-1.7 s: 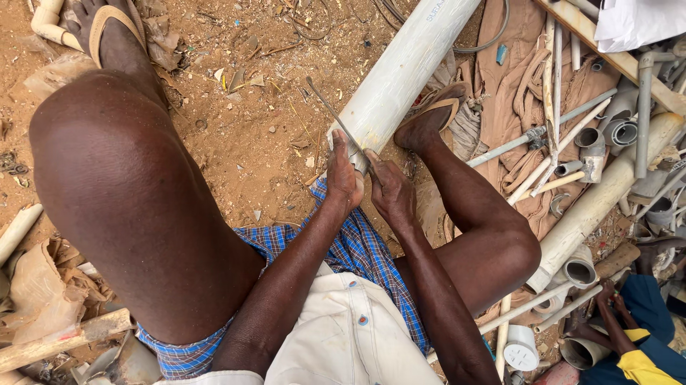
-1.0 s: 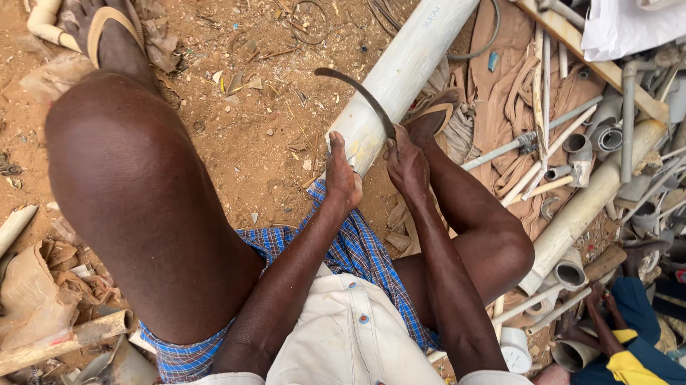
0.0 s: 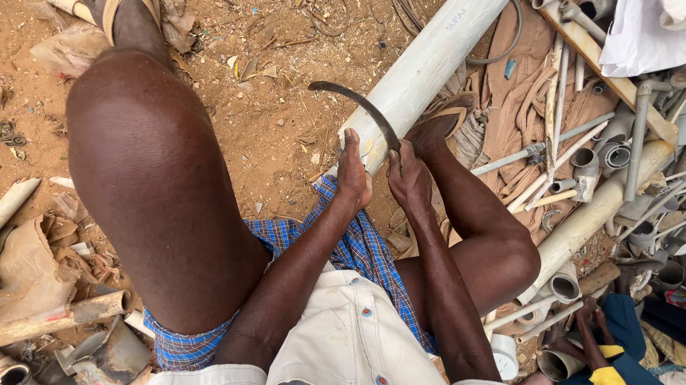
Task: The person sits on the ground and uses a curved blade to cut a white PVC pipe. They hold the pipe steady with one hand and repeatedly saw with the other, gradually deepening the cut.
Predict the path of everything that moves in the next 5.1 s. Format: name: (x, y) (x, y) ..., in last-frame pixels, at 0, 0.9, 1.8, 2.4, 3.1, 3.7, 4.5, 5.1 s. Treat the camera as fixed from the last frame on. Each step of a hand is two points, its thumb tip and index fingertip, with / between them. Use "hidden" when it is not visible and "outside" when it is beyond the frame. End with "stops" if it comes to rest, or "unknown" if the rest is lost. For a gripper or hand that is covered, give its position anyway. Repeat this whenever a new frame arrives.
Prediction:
wide white PVC pipe: (418, 73) (419, 75) (418, 74) (419, 76) (418, 74) (417, 78) (412, 82) (410, 86)
curved sickle with wooden handle: (387, 128) (395, 124) (400, 116) (384, 132) (384, 139) (383, 142) stops
left hand: (344, 134)/(351, 136) (347, 135)/(351, 138) (349, 136)/(352, 139) (347, 136)/(352, 139) (348, 137)/(352, 139) (349, 140)/(352, 146) (361, 144)/(350, 157) (360, 148)/(353, 158)
right hand: (391, 151)/(395, 142) (397, 140)/(400, 135) (400, 138)/(405, 134) (389, 150)/(394, 144) (388, 153)/(394, 146) (386, 156)/(392, 148) (388, 156)/(391, 148) (381, 157)/(388, 149)

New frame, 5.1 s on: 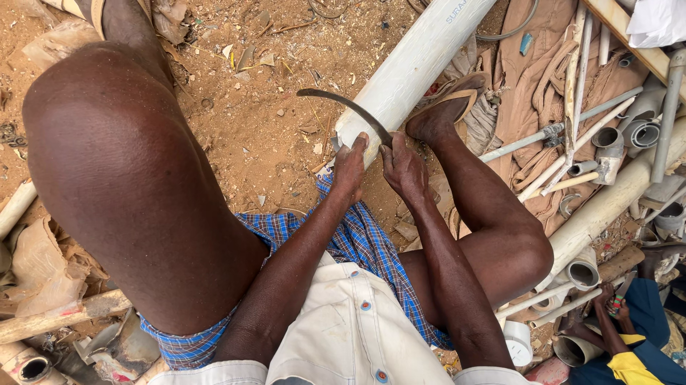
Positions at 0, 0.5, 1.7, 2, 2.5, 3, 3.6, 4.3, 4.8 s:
wide white PVC pipe: (413, 68) (409, 72) (414, 73) (419, 65) (432, 62) (428, 72) (453, 67) (445, 69) (438, 78)
curved sickle with wooden handle: (379, 129) (404, 106) (534, 115) (565, 131) (575, 142) (464, 128) (439, 135) (433, 139) (434, 143)
left hand: (360, 137)/(355, 147) (351, 134)/(352, 140) (353, 141)/(357, 144) (353, 137)/(357, 143) (357, 137)/(363, 142) (358, 141)/(367, 143) (365, 143)/(366, 143) (364, 165)/(364, 161) (372, 175)/(368, 181)
right hand: (383, 147)/(390, 137) (402, 126)/(410, 122) (474, 121)/(472, 109) (485, 102)/(490, 89) (477, 127)/(479, 113) (415, 149)/(416, 138) (404, 156)/(402, 145) (405, 154)/(404, 144) (410, 156)/(407, 146)

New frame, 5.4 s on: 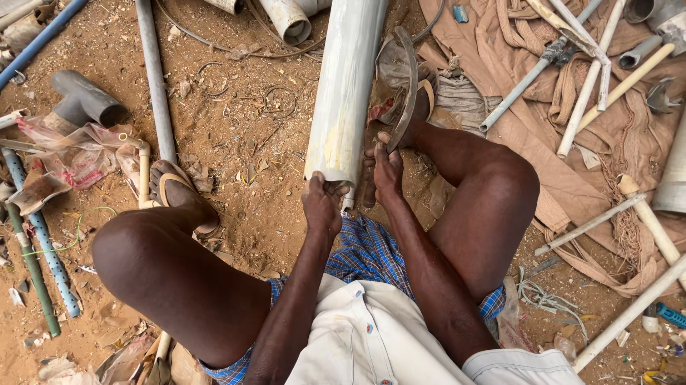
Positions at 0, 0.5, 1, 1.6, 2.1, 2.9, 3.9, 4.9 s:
wide white PVC pipe: (346, 86) (308, 66) (299, 58) (291, 61) (280, 64) (276, 60) (271, 68) (269, 68)
curved sickle with wooden handle: (405, 118) (372, 118) (341, 134) (330, 146) (320, 126) (320, 66) (318, 96) (310, 75)
left hand: (317, 175)/(329, 172) (278, 163)/(291, 157) (264, 170)/(276, 155) (256, 161)/(271, 151) (239, 163)/(263, 146) (246, 160)/(268, 147) stops
right hand: (379, 145)/(376, 140) (356, 153)/(356, 143) (333, 167)/(331, 162) (318, 176)/(318, 173) (317, 154)/(318, 153) (324, 98)/(332, 71) (323, 136)/(335, 108) (317, 112)/(329, 84)

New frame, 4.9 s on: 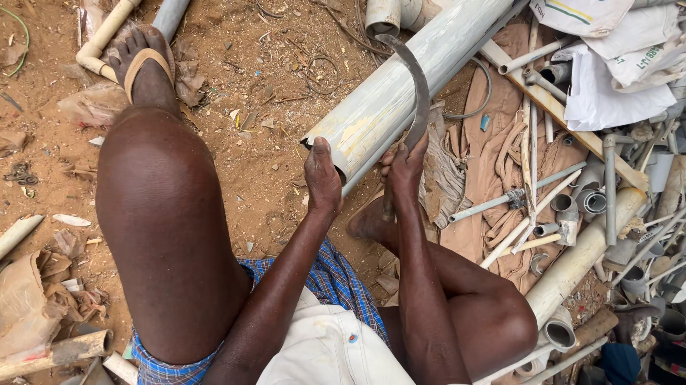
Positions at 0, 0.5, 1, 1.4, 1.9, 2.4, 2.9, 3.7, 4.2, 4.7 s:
wide white PVC pipe: (402, 81) (405, 84) (399, 98) (400, 96) (401, 91) (399, 92) (393, 97) (398, 93) stops
curved sickle with wooden handle: (421, 112) (426, 107) (422, 128) (413, 141) (425, 116) (433, 112) (412, 135) (428, 120) (420, 140) (430, 132)
left hand: (317, 142)/(332, 139) (316, 140)/(335, 136) (316, 143)/(335, 138) (330, 146)/(343, 146) (334, 146)/(349, 153) (331, 143)/(341, 145) (327, 139)/(337, 137) (324, 135)/(338, 133) (325, 136)/(337, 135) (329, 138)/(339, 141)
right hand: (403, 147)/(427, 130) (409, 141)/(432, 126) (402, 161)/(423, 145) (391, 174)/(416, 161) (403, 151)/(426, 139) (410, 144)/(429, 132) (388, 169)/(411, 157) (406, 153)/(424, 141) (400, 174)/(421, 161) (406, 171)/(427, 159)

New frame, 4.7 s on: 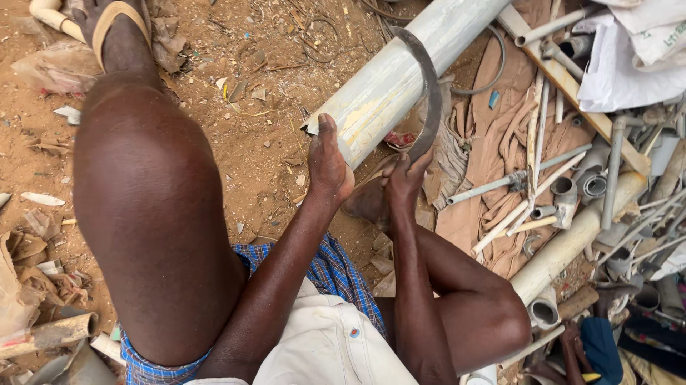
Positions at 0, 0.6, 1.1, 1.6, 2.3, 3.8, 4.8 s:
curved sickle with wooden handle: (433, 113) (437, 105) (437, 85) (430, 115) (433, 105) (424, 90) (434, 86)
right hand: (404, 156)/(428, 142) (402, 151)/(428, 140) (412, 124)/(433, 110) (403, 152)/(425, 139) (404, 140)/(428, 128) (409, 129)/(430, 111) (415, 120)/(436, 103)

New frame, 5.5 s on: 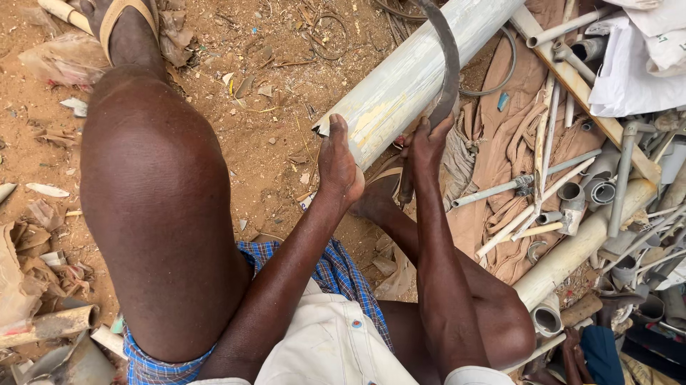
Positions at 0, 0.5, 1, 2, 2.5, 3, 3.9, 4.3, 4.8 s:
wide white PVC pipe: (413, 75) (412, 77) (401, 88) (418, 78) (413, 84) (407, 76) (409, 83) (411, 81) (417, 79)
curved sickle with wooden handle: (450, 83) (448, 92) (409, 132) (447, 95) (425, 133) (426, 117) (433, 115) (424, 117) (445, 94)
left hand: (331, 119)/(340, 121) (335, 115)/(344, 115) (344, 129)/(349, 124) (341, 125)/(347, 126) (338, 124)/(346, 124) (337, 120)/(346, 121) (340, 123)/(349, 122) (338, 124)/(346, 127) (345, 127)/(353, 129)
right hand: (423, 123)/(445, 111) (417, 125)/(439, 115) (385, 163)/(407, 154) (422, 130)/(441, 117) (395, 169)/(415, 158) (395, 157)/(416, 147) (406, 153)/(427, 143) (401, 155)/(424, 144) (423, 127)/(442, 115)

